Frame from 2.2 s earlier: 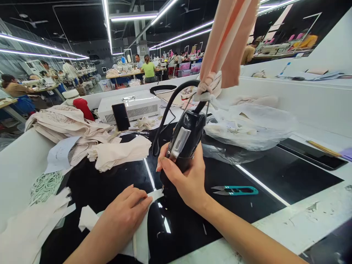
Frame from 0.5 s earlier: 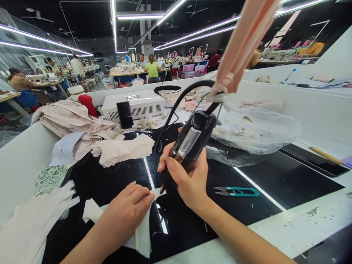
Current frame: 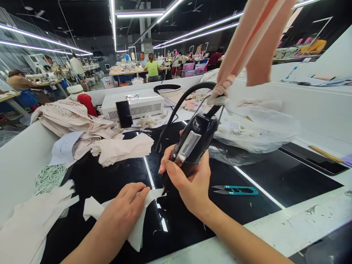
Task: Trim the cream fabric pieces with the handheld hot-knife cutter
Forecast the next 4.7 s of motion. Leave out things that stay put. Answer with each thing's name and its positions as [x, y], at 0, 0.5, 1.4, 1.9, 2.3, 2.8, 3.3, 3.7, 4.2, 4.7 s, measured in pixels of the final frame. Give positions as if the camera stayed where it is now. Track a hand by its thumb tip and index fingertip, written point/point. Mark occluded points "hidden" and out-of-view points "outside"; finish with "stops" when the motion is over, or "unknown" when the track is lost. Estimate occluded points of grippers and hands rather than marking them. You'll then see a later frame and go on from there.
black handheld hot-knife cutter: [190, 147] [198, 156] [204, 166] [178, 147] [173, 146] [167, 152] [173, 156] [165, 153] [158, 151] [186, 146]
cream fabric piece: [129, 214] [124, 211] [121, 203] [123, 202] [123, 202] [124, 203] [127, 208] [127, 208] [126, 208] [135, 207]
left hand: [138, 199]/[149, 189] [130, 205]/[148, 195] [149, 220]/[153, 207] [147, 225]/[154, 203] [146, 224]/[154, 205] [143, 226]/[153, 208] [139, 233]/[148, 213] [138, 233]/[148, 214] [139, 229]/[148, 212] [130, 216]/[138, 203]
right hand: [162, 158]/[176, 143] [164, 169]/[183, 153] [163, 177]/[185, 160] [150, 160]/[166, 146] [148, 159]/[160, 148] [142, 165]/[157, 150] [142, 170]/[160, 155] [137, 168]/[152, 155] [133, 165]/[147, 151] [153, 160]/[174, 149]

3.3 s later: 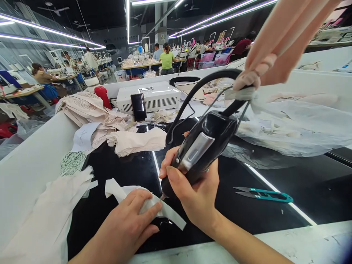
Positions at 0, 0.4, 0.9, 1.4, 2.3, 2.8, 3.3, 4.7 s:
black handheld hot-knife cutter: [199, 150] [189, 147] [181, 144] [221, 140] [240, 164] [241, 164] [238, 164] [222, 159]
cream fabric piece: [140, 198] [140, 199] [140, 198] [149, 198] [146, 199] [143, 197] [145, 197] [152, 212]
left hand: [152, 223]/[162, 205] [151, 222]/[162, 206] [152, 219]/[162, 204] [144, 206]/[152, 195] [169, 227]/[174, 221] [162, 219]/[172, 207] [160, 219]/[172, 210] [164, 229]/[165, 211]
right hand: [163, 163]/[183, 149] [157, 161]/[174, 149] [153, 157]/[167, 144] [181, 153]/[201, 144] [196, 181]/[214, 159] [192, 184]/[215, 153] [197, 179]/[214, 152] [184, 174]/[202, 152]

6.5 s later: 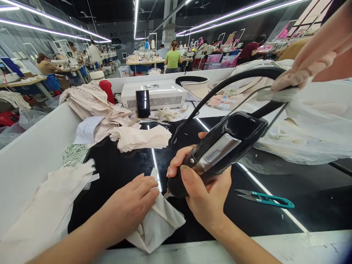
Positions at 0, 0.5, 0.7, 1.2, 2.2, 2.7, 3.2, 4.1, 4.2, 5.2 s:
black handheld hot-knife cutter: [218, 152] [219, 154] [221, 154] [216, 146] [194, 135] [209, 122] [265, 126] stops
cream fabric piece: [155, 220] [153, 221] [153, 221] [154, 221] [156, 218] [150, 214] [170, 204] [142, 137] [142, 134] [138, 138]
left hand: [149, 198]/[160, 194] [137, 190]/[154, 191] [132, 192]/[156, 196] [136, 192]/[157, 195] [137, 191]/[158, 195] [148, 184]/[149, 190] [173, 185]/[172, 190] [130, 123]/[126, 122] [129, 122]/[126, 123] [129, 134]/[128, 129]
right hand: [179, 161]/[199, 144] [182, 164]/[205, 142] [184, 164]/[202, 145] [178, 156]/[196, 142] [162, 145]/[178, 139] [194, 142]/[224, 113] [171, 162]/[156, 186] [149, 127]/[152, 130] [150, 122]/[153, 122] [149, 137]/[145, 139]

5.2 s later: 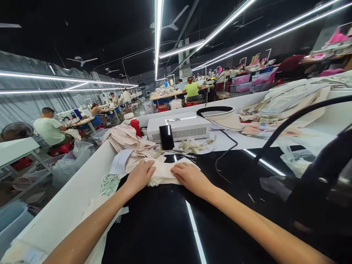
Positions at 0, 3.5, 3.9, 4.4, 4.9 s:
cream fabric piece: hidden hidden outside [177, 258] outside
left hand: [154, 167]/[153, 162] outside [157, 254]/[162, 245] [179, 220]/[175, 219] outside

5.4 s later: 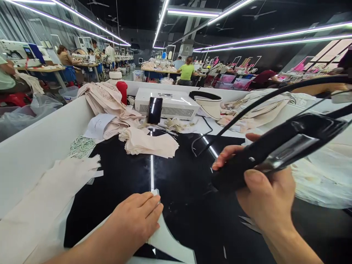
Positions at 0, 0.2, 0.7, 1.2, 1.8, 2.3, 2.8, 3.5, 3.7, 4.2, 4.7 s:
black handheld hot-knife cutter: [278, 153] [246, 150] [210, 147] [214, 148] [214, 147] [213, 148] [212, 150] [208, 149] [208, 150] [206, 150] [276, 181]
cream fabric piece: [147, 231] [146, 230] [143, 232] [142, 230] [141, 230] [139, 231] [139, 232] [138, 233] [138, 234] [138, 236] [117, 216]
left hand: [161, 217]/[162, 206] [160, 220]/[161, 206] [162, 224]/[162, 209] [162, 223]/[161, 209] [159, 220]/[160, 208] [157, 220]/[157, 208] [156, 221]/[158, 208] [153, 220]/[156, 210] [153, 220]/[156, 210] [155, 220]/[157, 209] [152, 215]/[159, 207]
right hand: [239, 163]/[247, 137] [213, 161]/[216, 140] [184, 158]/[186, 139] [185, 159]/[185, 140] [184, 162]/[185, 141] [181, 160]/[182, 142] [177, 163]/[180, 144] [174, 161]/[179, 144] [171, 163]/[176, 146] [172, 162]/[177, 144] [231, 189]/[225, 164]

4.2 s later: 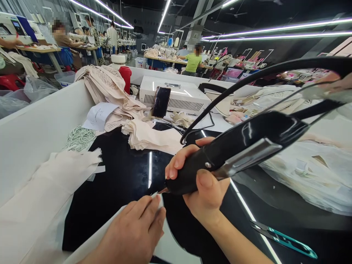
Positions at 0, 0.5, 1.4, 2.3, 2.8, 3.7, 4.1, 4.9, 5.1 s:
black handheld hot-knife cutter: [234, 153] [346, 204] outside outside outside hidden [323, 215] [347, 220] hidden
cream fabric piece: [143, 236] [121, 216] [123, 215] [122, 217] [121, 218] stops
left hand: [161, 220]/[163, 208] [159, 217]/[166, 207] [177, 247]/[175, 229] [175, 244]/[175, 228] [175, 244]/[175, 227] [166, 243]/[170, 228] [168, 244]/[172, 230] [167, 244]/[168, 232] [168, 243]/[167, 236]
right hand: [199, 168]/[200, 144] [289, 213]/[266, 174] [287, 238]/[265, 185] [291, 238]/[265, 185] [290, 243]/[269, 192] [297, 243]/[272, 190] [257, 233]/[242, 183] [270, 226]/[263, 189] [277, 256]/[260, 198]

